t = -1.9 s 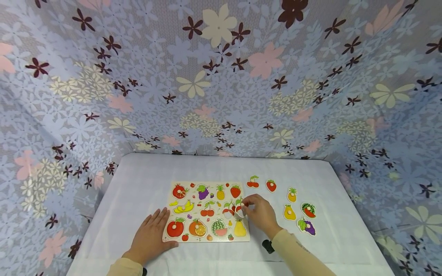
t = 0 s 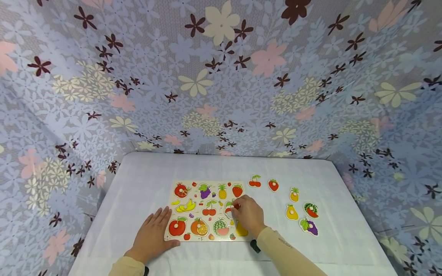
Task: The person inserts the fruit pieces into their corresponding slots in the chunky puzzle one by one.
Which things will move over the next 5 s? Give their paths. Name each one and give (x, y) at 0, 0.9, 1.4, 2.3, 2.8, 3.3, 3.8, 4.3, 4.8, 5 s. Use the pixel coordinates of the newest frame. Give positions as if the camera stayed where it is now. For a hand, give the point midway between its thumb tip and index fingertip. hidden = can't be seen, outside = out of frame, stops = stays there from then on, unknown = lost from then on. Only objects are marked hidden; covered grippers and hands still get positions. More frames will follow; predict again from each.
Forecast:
yellow pear puzzle piece: (291, 212) (291, 212) (291, 212) (291, 212) (287, 212) (276, 210) (269, 212) (253, 223) (242, 226) (242, 227)
right hand: (237, 208) (238, 207) (271, 209) (296, 212) (292, 211) (280, 209) (272, 212) (259, 223) (248, 226) (247, 227)

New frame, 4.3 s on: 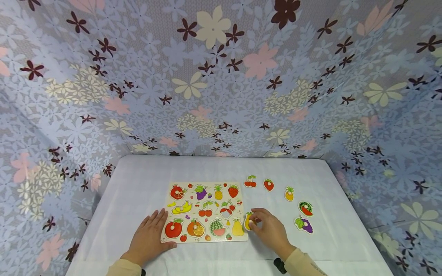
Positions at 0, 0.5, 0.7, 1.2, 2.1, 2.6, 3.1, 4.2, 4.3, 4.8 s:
yellow pear puzzle piece: (249, 222) (238, 226) stops
right hand: (254, 222) (244, 226) (243, 227) (241, 228) (241, 228) (250, 225) (269, 221) (306, 222) stops

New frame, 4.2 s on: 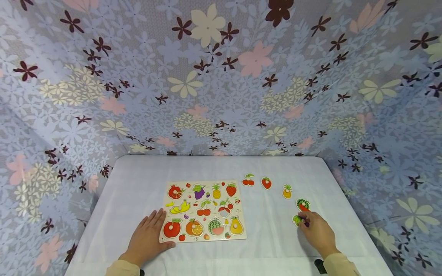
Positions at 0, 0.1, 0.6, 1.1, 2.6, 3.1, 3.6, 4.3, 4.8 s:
purple grapes puzzle piece: (301, 221) (301, 221) (301, 221) (296, 220) (230, 203) (218, 197) (210, 197) (206, 193) (202, 191)
right hand: (304, 219) (305, 219) (306, 220) (301, 218) (237, 203) (224, 197) (217, 195) (213, 193) (209, 192)

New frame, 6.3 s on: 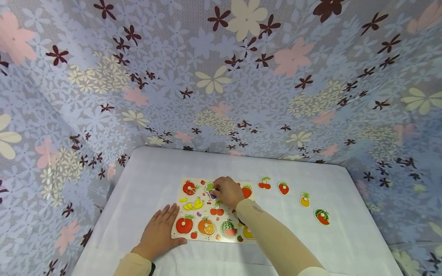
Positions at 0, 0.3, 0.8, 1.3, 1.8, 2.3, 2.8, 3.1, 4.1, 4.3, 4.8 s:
right hand: (218, 191) (218, 190) (218, 190) (218, 190) (218, 191) (242, 189) (282, 199) (302, 198) (311, 198) (310, 198) (304, 198)

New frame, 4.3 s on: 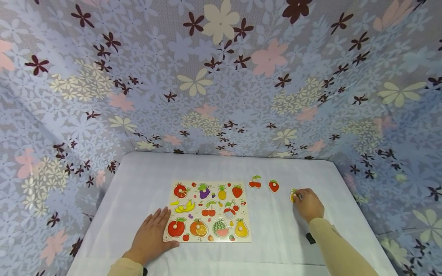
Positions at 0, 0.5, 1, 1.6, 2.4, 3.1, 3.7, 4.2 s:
pineapple puzzle piece: (294, 195) (288, 195) (280, 194) (268, 194) (240, 192) (229, 191) (222, 193) (221, 193)
right hand: (299, 194) (293, 194) (284, 193) (271, 193) (245, 192) (235, 191) (228, 192) (225, 193)

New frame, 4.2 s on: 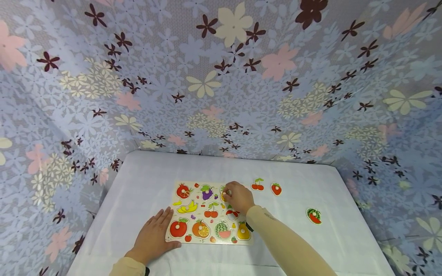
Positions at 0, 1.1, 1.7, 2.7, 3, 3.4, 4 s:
right hand: (229, 194) (228, 193) (228, 193) (246, 191) (255, 190) (263, 189) (262, 183)

